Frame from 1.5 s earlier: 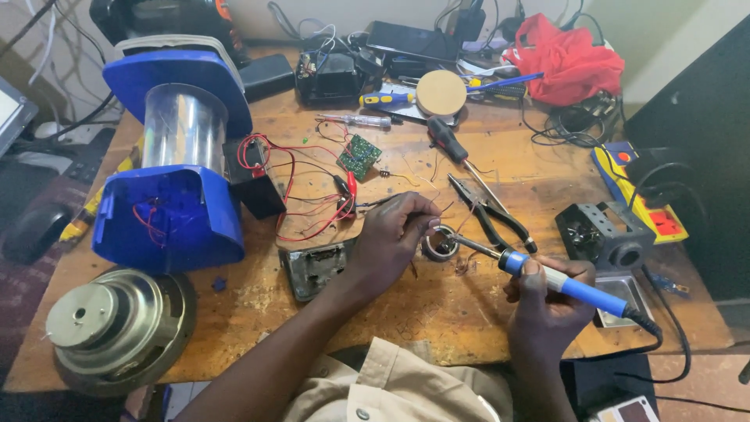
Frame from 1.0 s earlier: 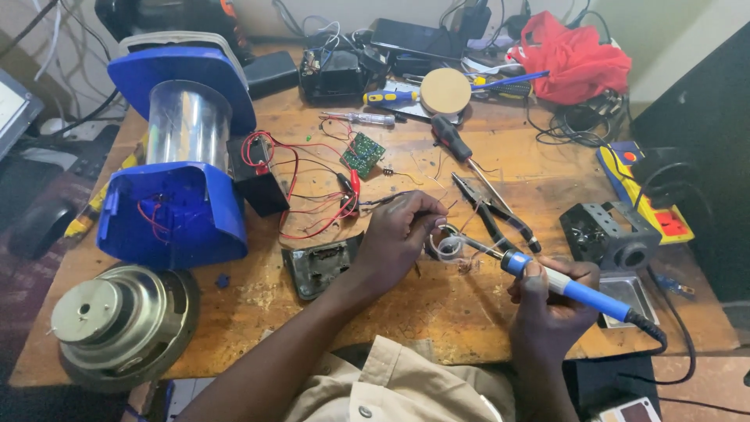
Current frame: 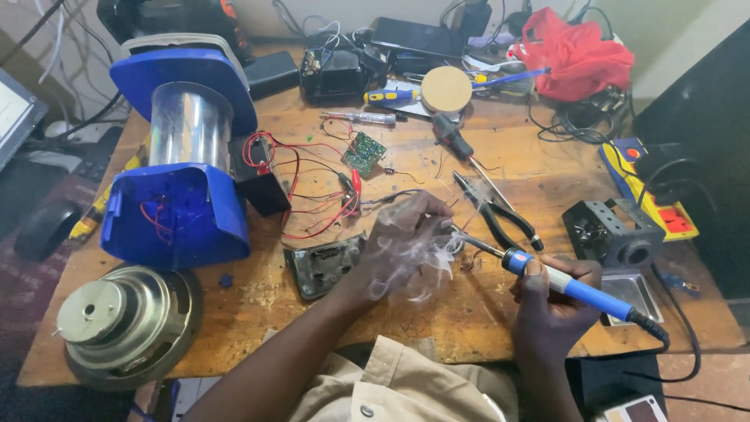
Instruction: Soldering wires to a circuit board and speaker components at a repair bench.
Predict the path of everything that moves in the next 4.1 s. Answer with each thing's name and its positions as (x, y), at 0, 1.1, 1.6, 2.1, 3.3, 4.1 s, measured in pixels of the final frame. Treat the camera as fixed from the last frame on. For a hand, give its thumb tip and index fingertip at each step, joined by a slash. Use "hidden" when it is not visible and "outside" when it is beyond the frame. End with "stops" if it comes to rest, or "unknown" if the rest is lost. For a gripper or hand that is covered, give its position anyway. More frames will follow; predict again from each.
left hand: (446, 224)/(449, 220) (393, 235)/(438, 223) (451, 221)/(449, 218) stops
right hand: (532, 263)/(548, 267) (549, 270)/(561, 272) (539, 262)/(553, 267) (547, 265)/(560, 271) (535, 260)/(548, 264) (542, 257)/(553, 261)

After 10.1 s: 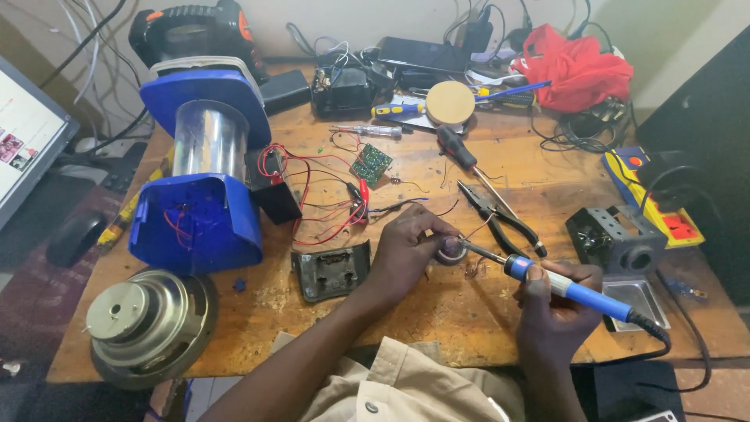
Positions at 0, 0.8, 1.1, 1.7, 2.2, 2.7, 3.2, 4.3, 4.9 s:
blue soldering iron: (555, 282) (560, 284) (557, 283) (565, 283) (565, 282) (567, 282) (569, 284) (572, 274) (559, 243)
left hand: (454, 240)/(457, 234) (449, 237)/(454, 232) (451, 233)/(451, 229) (425, 226)/(412, 199) (449, 252)/(442, 247) (451, 250)/(449, 243) (449, 254)/(446, 252) (457, 258)/(447, 258) (437, 231)/(442, 224)
right hand: (535, 267)/(547, 272) (539, 267)/(552, 269) (536, 267)/(549, 273) (544, 268)/(557, 274) (546, 266)/(558, 271) (547, 268)/(557, 271) (550, 270)/(561, 273) (557, 259)/(570, 257) (541, 236)/(559, 224)

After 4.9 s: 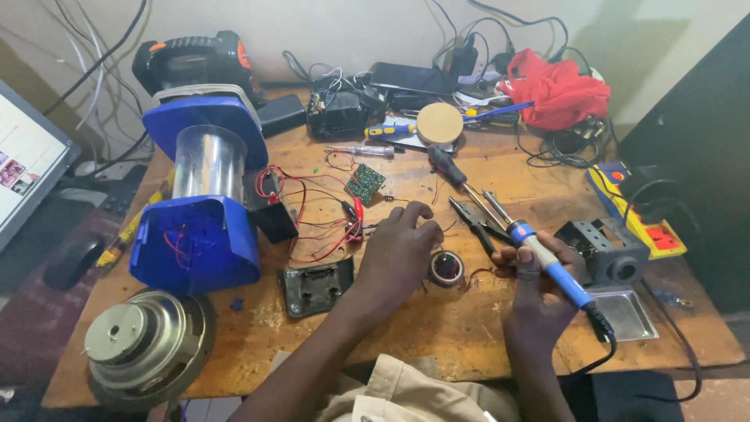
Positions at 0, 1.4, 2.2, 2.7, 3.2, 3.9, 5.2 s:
blue soldering iron: (541, 254) (535, 255) (527, 302) (532, 305) (536, 306) (538, 305) (529, 300)
small black switch: (445, 267) (490, 256) (444, 222) (437, 219) (438, 220) (445, 229) (445, 228)
short thin red wire: (449, 226) (453, 227) hidden hidden hidden hidden (438, 204)
left hand: (428, 245)/(432, 238) (479, 262)/(474, 253) (442, 234)/(436, 222) (440, 230)/(433, 219) (440, 233)/(432, 220) (436, 238)/(438, 221) (444, 237)/(437, 232)
right hand: (524, 248)/(541, 236) (496, 271)/(538, 242) (532, 307)/(533, 300) (542, 308)/(539, 300) (548, 309)/(542, 300) (551, 303)/(543, 298) (532, 304)/(535, 297)

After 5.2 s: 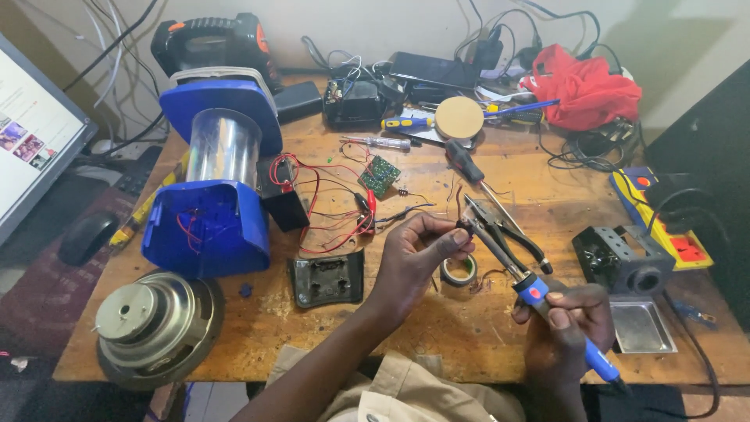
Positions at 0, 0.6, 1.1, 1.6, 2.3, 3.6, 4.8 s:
short thin red wire: (458, 202) (459, 205) (458, 206) (454, 202) (462, 203) (469, 198) (477, 199)
right hand: (553, 312)/(555, 304) (552, 313)/(557, 309) (556, 318)/(560, 311) (572, 310)/(570, 304) (568, 310)/(566, 304) stops

